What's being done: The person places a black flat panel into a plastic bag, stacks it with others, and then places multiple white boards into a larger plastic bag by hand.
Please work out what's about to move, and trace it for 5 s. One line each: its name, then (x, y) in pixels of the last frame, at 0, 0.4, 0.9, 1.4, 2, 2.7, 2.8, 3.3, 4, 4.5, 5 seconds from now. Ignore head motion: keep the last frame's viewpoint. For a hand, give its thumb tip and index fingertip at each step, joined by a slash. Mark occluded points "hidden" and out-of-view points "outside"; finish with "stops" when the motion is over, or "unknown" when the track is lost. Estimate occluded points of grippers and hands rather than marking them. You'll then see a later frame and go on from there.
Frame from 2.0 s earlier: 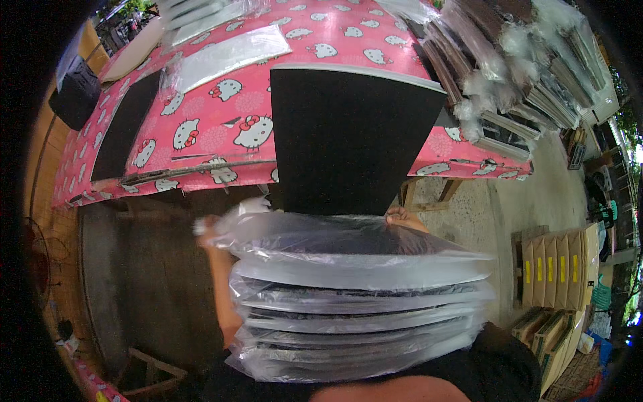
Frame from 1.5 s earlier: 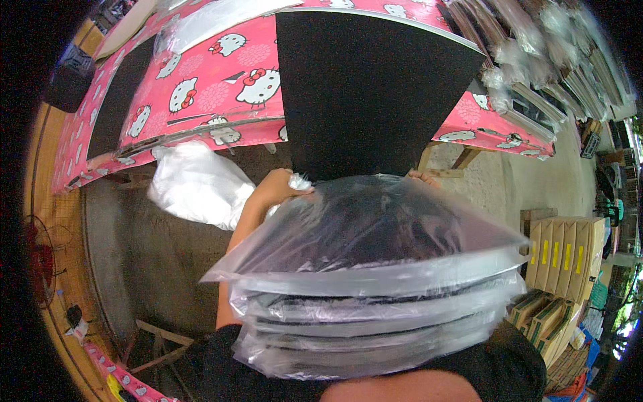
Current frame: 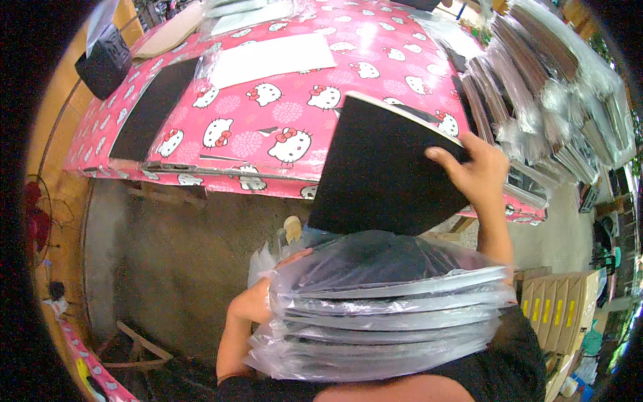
bunch of clear plastic bags: (266, 261) (267, 252) (274, 242) (278, 278) (255, 255) (323, 273) (323, 267) (343, 257) (350, 274) (354, 260) (351, 254)
stack of plastic-wrapped boards: (380, 307) (388, 283) (375, 187) (408, 120) stops
stack of black-and-white boards: (387, 171) (479, 185) (553, 265) (467, 254) (367, 191) (385, 168) stops
left hand: (286, 284)/(297, 268) (303, 266)/(308, 250) (323, 218)/(304, 189) (281, 239)/(277, 231) (221, 235)/(220, 231) (320, 257)/(310, 219) (319, 247)/(308, 216) (308, 223)/(302, 215) (339, 249)/(339, 241) (293, 215)/(303, 180) (241, 182)/(284, 174)
right hand: (433, 151)/(463, 153) (549, 202)/(557, 197) (617, 275)/(619, 277) (561, 253)/(575, 230) (410, 156)/(442, 140) (366, 245)/(368, 246) (368, 251)/(372, 252) (405, 233)/(404, 228) (436, 252)/(431, 249) (439, 275)/(424, 265) (450, 262)/(438, 253)

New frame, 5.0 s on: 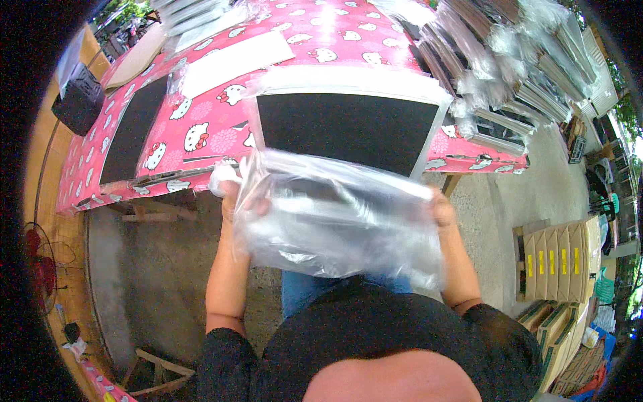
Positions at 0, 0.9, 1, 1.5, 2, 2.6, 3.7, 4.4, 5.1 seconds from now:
bunch of clear plastic bags: (327, 219) (279, 212) (277, 217) (270, 260) (254, 243) (310, 212) (293, 219) (310, 227) (276, 211)
stack of black-and-white boards: (347, 129) (371, 210) (373, 200) (348, 137) stops
black-and-white board in clear bag: hidden (345, 198) (341, 190) (348, 283) (355, 292) stops
left hand: (218, 176)/(255, 162) (225, 145)/(231, 138) (226, 153)/(237, 152) (270, 236)/(280, 239) (207, 213)/(211, 215) (297, 191)/(287, 153) (224, 186)/(238, 178) (279, 194)/(284, 184) (229, 149)/(232, 144)
right hand: (424, 209)/(411, 203) (449, 160)/(429, 150) (440, 158)/(431, 139) (389, 231)/(387, 228) (435, 197)/(436, 196) (346, 179)/(345, 180) (387, 222)/(378, 219) (426, 162)/(412, 146) (450, 153)/(430, 143)

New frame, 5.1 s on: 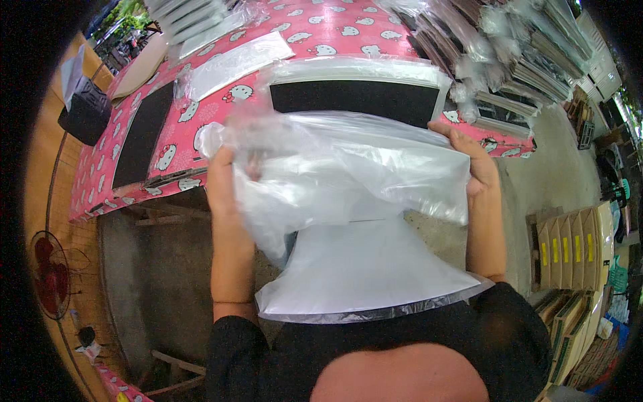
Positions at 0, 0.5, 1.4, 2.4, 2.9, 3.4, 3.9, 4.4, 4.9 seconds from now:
bunch of clear plastic bags: (286, 196) (274, 238) (269, 199) (336, 173) (340, 190) (315, 209) (327, 190) (314, 193) (307, 168)
black-and-white board in clear bag: (357, 161) (358, 278) (368, 280) stops
left hand: (240, 138)/(243, 133) (290, 223)/(293, 219) (290, 158)/(319, 126) (301, 143)/(296, 133) (326, 168)/(329, 159) (239, 156)/(274, 146) (251, 139)/(285, 133) (259, 135)/(249, 130) (270, 110)/(261, 103)
right hand: (453, 133)/(433, 126) (399, 217)/(395, 212) (329, 219)/(317, 152) (391, 126)/(389, 119) (403, 118)/(399, 115) (394, 214)/(386, 203) (410, 184)/(403, 163) (444, 149)/(441, 147) (440, 140)/(445, 105)

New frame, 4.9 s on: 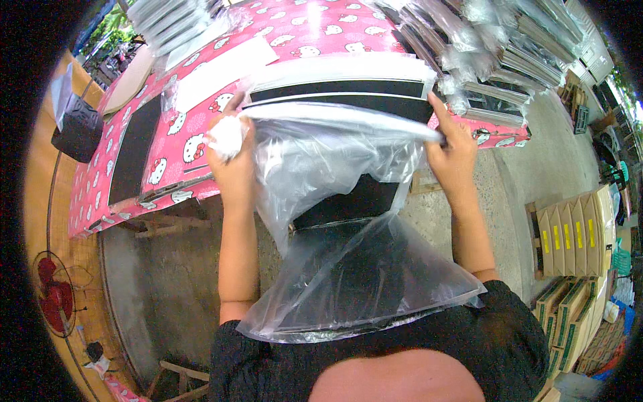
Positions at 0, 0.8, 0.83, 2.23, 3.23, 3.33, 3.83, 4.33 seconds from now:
bunch of clear plastic bags: (291, 176) (279, 253) (278, 254) (324, 187) (310, 200) (309, 208) (300, 182) (278, 222)
black-and-white board in clear bag: (340, 146) (354, 197) (357, 203) (363, 284) stops
left hand: (250, 120)/(240, 114) (294, 230)/(294, 222) (295, 231)/(295, 224) (308, 150)/(300, 141) (242, 156)/(260, 151) (276, 171)/(282, 159) (256, 113)/(266, 116) (244, 181)/(249, 177)
right hand: (428, 136)/(430, 100) (400, 209)/(398, 206) (399, 211)/(396, 208) (353, 148)/(351, 142) (403, 193)/(391, 193) (410, 172)/(397, 170) (418, 110)/(427, 82) (437, 165)/(428, 153)

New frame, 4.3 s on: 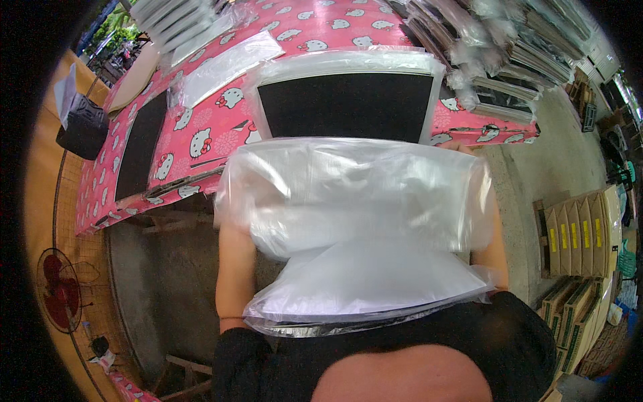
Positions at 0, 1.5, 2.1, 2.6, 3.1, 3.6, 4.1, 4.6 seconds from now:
bunch of clear plastic bags: (286, 216) (329, 163) (350, 174) (320, 220) (319, 214) (312, 189) (299, 205) (278, 231)
black-and-white board in clear bag: (357, 191) (391, 276) stops
black-and-white board in clear bag: hidden hidden hidden hidden hidden hidden (368, 162) (358, 178)
left hand: (252, 175)/(256, 171) (295, 121)/(293, 117) (325, 145)/(328, 130) (241, 146)/(255, 136) (257, 190)/(271, 164) (262, 145)/(287, 143) (243, 126)/(245, 120) (296, 227)/(297, 230)
right hand: (447, 160)/(438, 149) (369, 122)/(368, 116) (403, 105)/(398, 106) (405, 210)/(393, 209) (419, 187)/(409, 187) (427, 147)/(419, 131) (455, 142)/(438, 133) (403, 214)/(400, 206)

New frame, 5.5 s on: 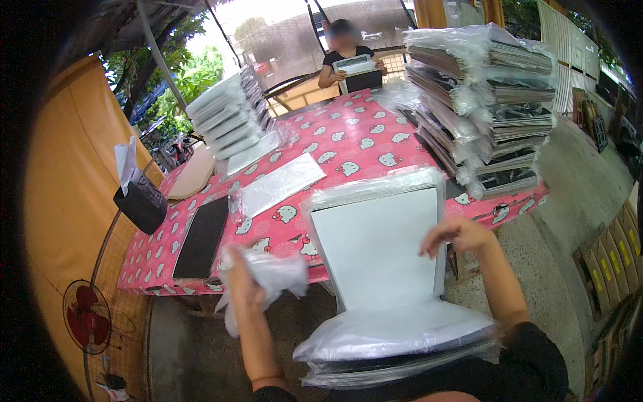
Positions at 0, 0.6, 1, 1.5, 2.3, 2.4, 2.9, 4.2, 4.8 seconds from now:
bunch of clear plastic bags: (263, 279) (362, 266) (369, 266) (376, 277) (350, 292) (344, 291) (347, 282) (256, 307) (327, 318)
black-and-white board in clear bag: hidden hidden hidden hidden hidden hidden hidden (399, 341) (404, 364)
left hand: (229, 246)/(258, 241) (344, 241)/(339, 233) (345, 238)/(343, 237) (332, 261)/(335, 259) (286, 266)/(299, 256) (322, 272)/(324, 262) (318, 245)/(321, 239) (293, 297)/(293, 290) (335, 315)/(339, 315)
right hand: (456, 247)/(421, 246) (384, 227)/(384, 226) (391, 228)/(393, 223) (418, 243)/(412, 247) (432, 273)/(421, 267) (430, 264)/(422, 255) (432, 218)/(437, 186) (435, 295)/(435, 288) (434, 295)/(432, 291)

